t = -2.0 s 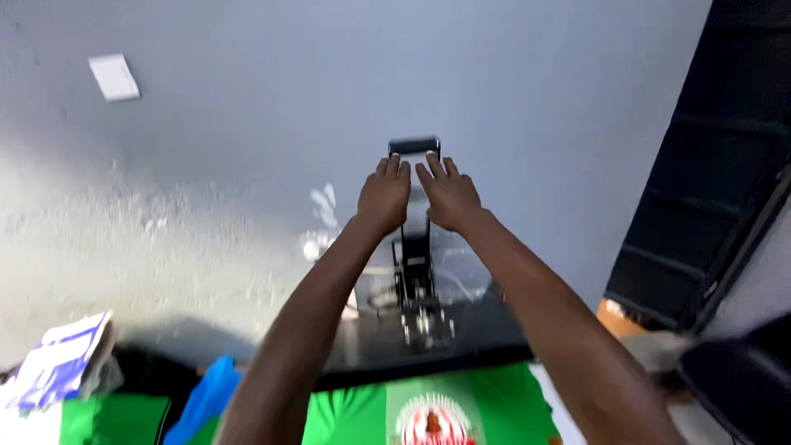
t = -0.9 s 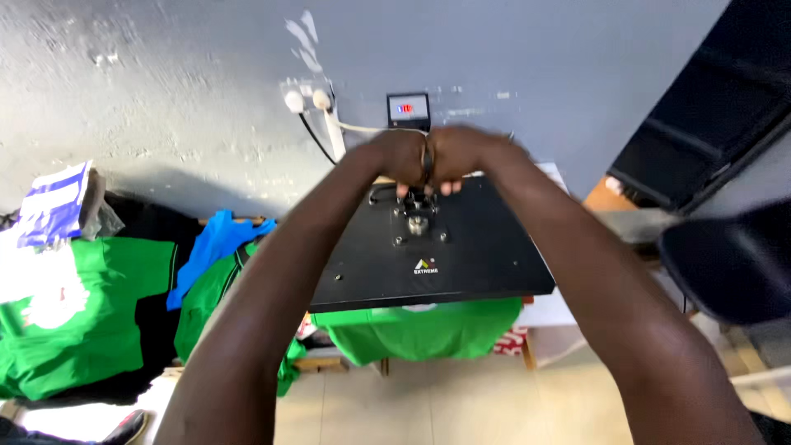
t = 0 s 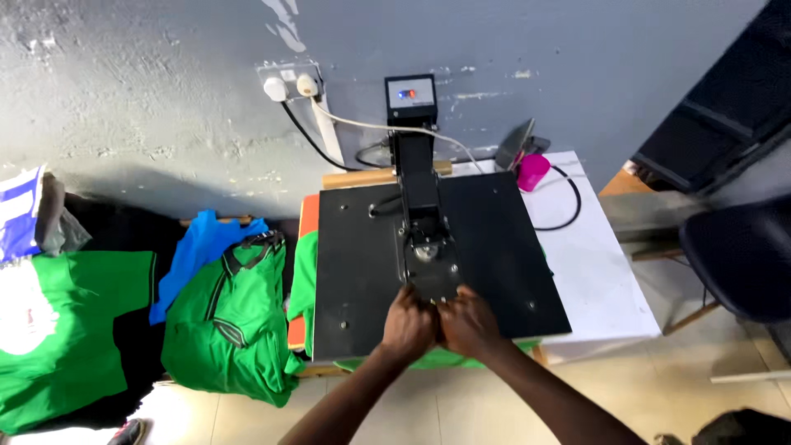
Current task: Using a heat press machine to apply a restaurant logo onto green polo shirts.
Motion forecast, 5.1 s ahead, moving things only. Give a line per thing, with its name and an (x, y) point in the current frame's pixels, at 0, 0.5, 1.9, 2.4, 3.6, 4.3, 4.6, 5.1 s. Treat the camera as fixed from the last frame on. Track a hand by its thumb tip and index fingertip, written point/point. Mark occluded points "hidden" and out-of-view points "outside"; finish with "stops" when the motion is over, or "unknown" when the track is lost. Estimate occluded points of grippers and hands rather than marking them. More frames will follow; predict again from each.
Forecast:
black heat press top plate with lever handle: (428, 256) (429, 257) (430, 258) (429, 248) (428, 195) (434, 201) stops
green polo shirt with restaurant logo: (439, 358) (439, 358) (439, 358) (439, 358) (439, 358) (439, 358) (427, 304) (428, 306)
orange heat press base pad: (299, 324) (299, 324) (299, 324) (299, 324) (299, 324) (299, 324) (426, 294) (428, 298)
left hand: (435, 315)/(432, 314) (439, 336)/(440, 285) (428, 221)/(418, 249) (418, 242)/(418, 239) outside (325, 347)/(337, 341) (311, 339)/(319, 364) (307, 340)/(307, 359)
right hand: (441, 328)/(435, 310) (439, 330)/(441, 317) (433, 218)/(441, 248) (432, 206)/(448, 246) outside (509, 338)/(500, 346) (550, 322)/(558, 322) (552, 320)/(559, 335)

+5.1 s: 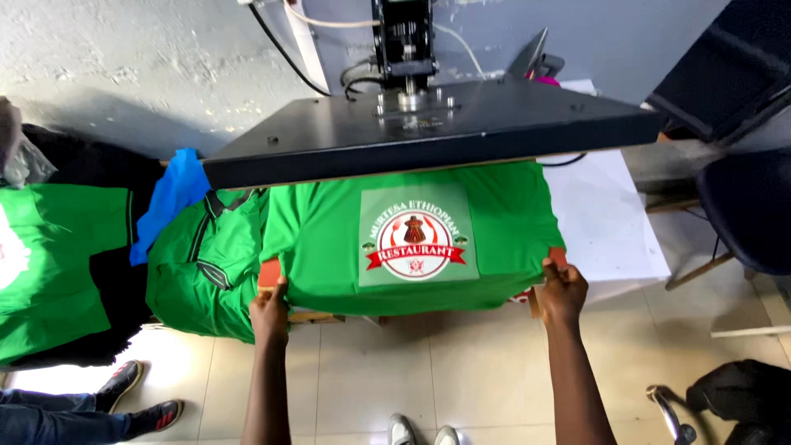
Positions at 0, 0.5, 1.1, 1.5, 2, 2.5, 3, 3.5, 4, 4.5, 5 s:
green polo shirt with restaurant logo: (413, 245) (414, 259) (416, 276) (416, 272) (418, 271) (419, 292) (416, 273) (422, 267) (419, 268) stops
orange heat press base pad: (413, 235) (414, 251) (416, 263) (415, 248) stops
left hand: (282, 279)/(283, 300) (275, 318)/(280, 327) (276, 337)/(284, 343) (253, 320)/(231, 313) (301, 232)/(296, 198) (258, 270)/(259, 266) (257, 224)/(258, 223) (286, 199)/(282, 197) (332, 222)/(337, 207) (331, 218)/(325, 201) (283, 304)/(270, 320)
right hand: (547, 258)/(554, 273) (555, 303)/(553, 309) (557, 327)/(555, 333) (568, 292)/(581, 293) (529, 226)/(533, 206) (589, 257)/(573, 267) (565, 225)/(549, 216) (555, 188)/(549, 191) (491, 206)/(473, 202) (482, 182)/(478, 176) (552, 283)/(557, 305)

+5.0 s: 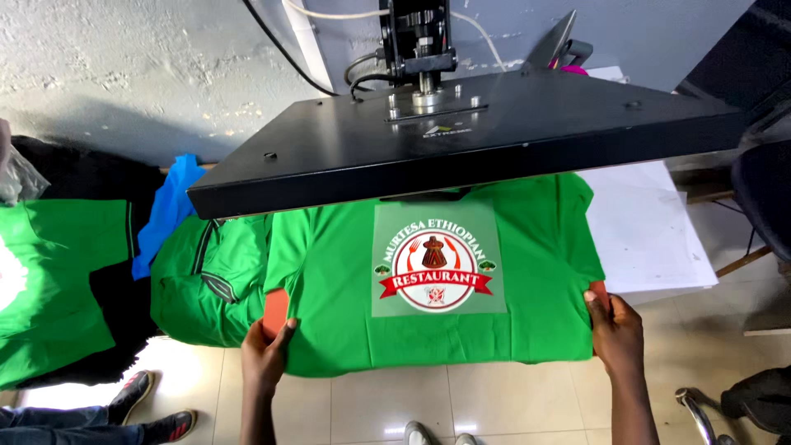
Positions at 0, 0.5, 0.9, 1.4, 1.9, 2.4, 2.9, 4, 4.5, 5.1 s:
green polo shirt with restaurant logo: (435, 278) (436, 306) (432, 306) (435, 297) (436, 302) (432, 277) (429, 251) (429, 259) (428, 250) (427, 247)
orange heat press base pad: (435, 266) (437, 291) (431, 286) (432, 280) (434, 290) (430, 255) (429, 231) stops
left hand: (292, 320)/(278, 337) (277, 396)/(302, 405) (318, 379)/(325, 365) (308, 378)/(321, 366) (302, 385)/(298, 371) (298, 332)/(301, 332) (302, 302)/(300, 322) (296, 324)/(296, 323) (296, 311)/(300, 319) (296, 301)/(288, 318)
right hand: (589, 294)/(594, 319) (592, 323)/(598, 348) (472, 256)/(456, 245) (482, 233)/(490, 213) (592, 345)/(598, 336) (594, 279)/(601, 281) (568, 266)/(595, 248) (580, 293)/(605, 271) (574, 279)/(592, 271) (573, 279)/(592, 270)

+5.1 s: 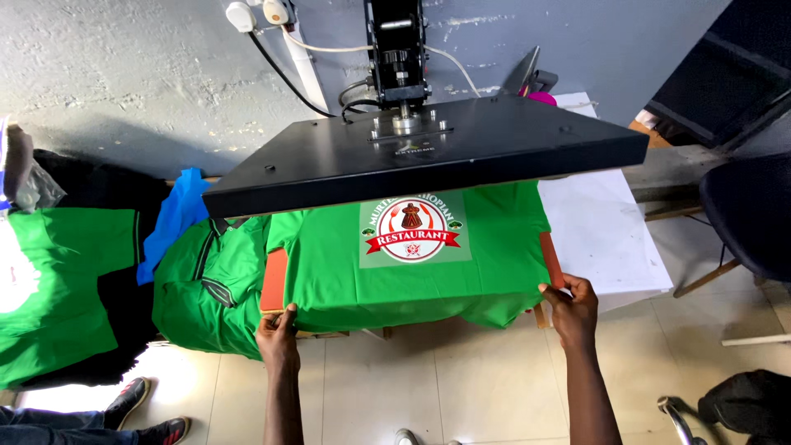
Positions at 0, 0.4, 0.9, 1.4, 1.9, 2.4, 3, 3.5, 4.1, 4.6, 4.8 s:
black heat press top plate with lever handle: (412, 140) (412, 140) (412, 140) (401, 46) (406, 59) (407, 202) (414, 206) stops
green polo shirt with restaurant logo: (410, 256) (412, 255) (422, 325) stops
orange heat press base pad: (410, 237) (265, 298) stops
left hand: (290, 305)/(282, 320) (317, 319)/(306, 300) (404, 280)/(404, 247) outside outside (416, 143)/(400, 148) (420, 269)/(418, 270) (422, 276)/(414, 279) (419, 276)/(412, 280) (420, 278)/(415, 277) (418, 275)/(413, 286)
right hand: (541, 285)/(558, 277) (530, 284)/(538, 271) (478, 220)/(477, 202) outside outside (395, 152)/(402, 149) (431, 295)/(425, 274) (419, 277)/(422, 271) (419, 286)/(424, 268) (423, 285)/(426, 276) (426, 281)/(429, 276)

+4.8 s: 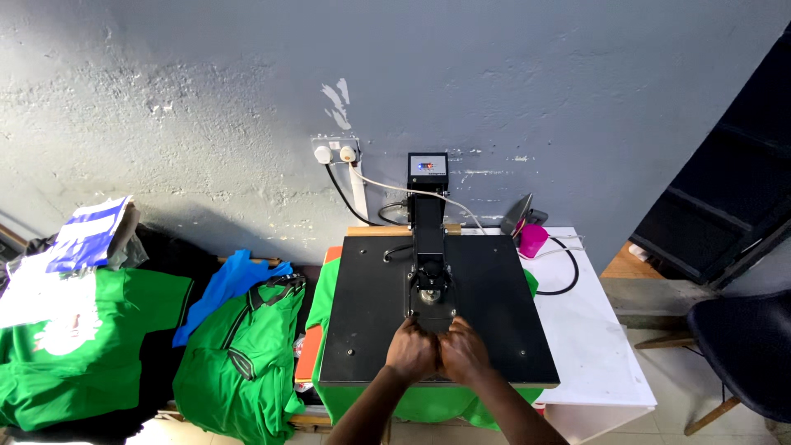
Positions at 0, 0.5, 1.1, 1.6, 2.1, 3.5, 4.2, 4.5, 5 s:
black heat press top plate with lever handle: (433, 299) (432, 299) (431, 301) (431, 300) (431, 301) (437, 303) (438, 213) (436, 194) (440, 251)
left hand: (433, 348)/(428, 356) (438, 347)/(433, 343) (434, 348)/(430, 352) (436, 348)/(432, 338) (434, 323)/(424, 288) (434, 260)/(421, 255) (440, 60)/(445, 18) (435, 70)/(438, 14) (440, 113)/(447, 67)
right hand: (439, 355)/(441, 351) (434, 355)/(445, 355) (435, 353)/(441, 350) (436, 366)/(438, 347) (424, 341)/(428, 330) (418, 305)/(450, 318) (466, 58)/(457, 19) (456, 63)/(446, 20) (447, 107)/(445, 64)

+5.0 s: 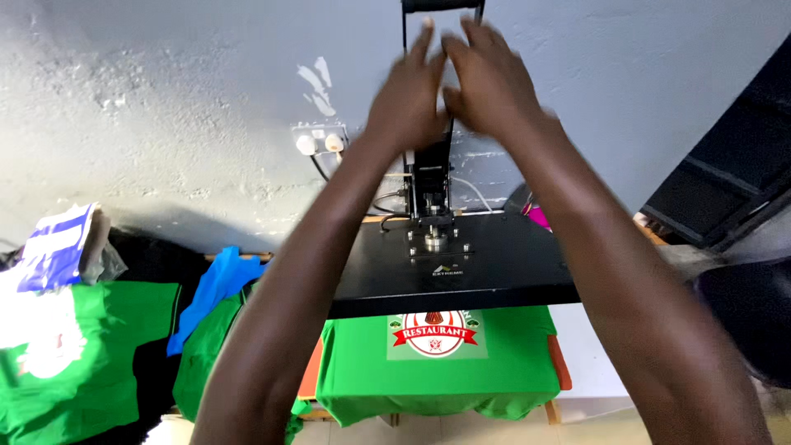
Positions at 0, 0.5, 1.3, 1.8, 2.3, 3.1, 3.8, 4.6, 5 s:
green polo shirt with restaurant logo: (435, 361) (435, 361) (434, 361) (438, 398) (436, 373) (432, 365) (432, 360) (436, 378) (433, 377)
orange heat press base pad: (435, 349) (435, 349) (435, 349) (435, 349) (435, 349) (435, 349) (430, 344) (435, 363) (432, 369)
left hand: (441, 103)/(448, 44) (395, 400)/(387, 381) outside outside (375, 422)/(371, 425) (341, 416)/(336, 401) (329, 384)/(323, 407) (359, 421)/(360, 421) (382, 415)/(380, 420)
right hand: (450, 95)/(446, 41) (484, 394)/(483, 379) outside outside (479, 351)/(480, 354) (484, 371)/(477, 363) (545, 375)/(551, 369) (581, 427)/(587, 425) (480, 395)/(479, 377)

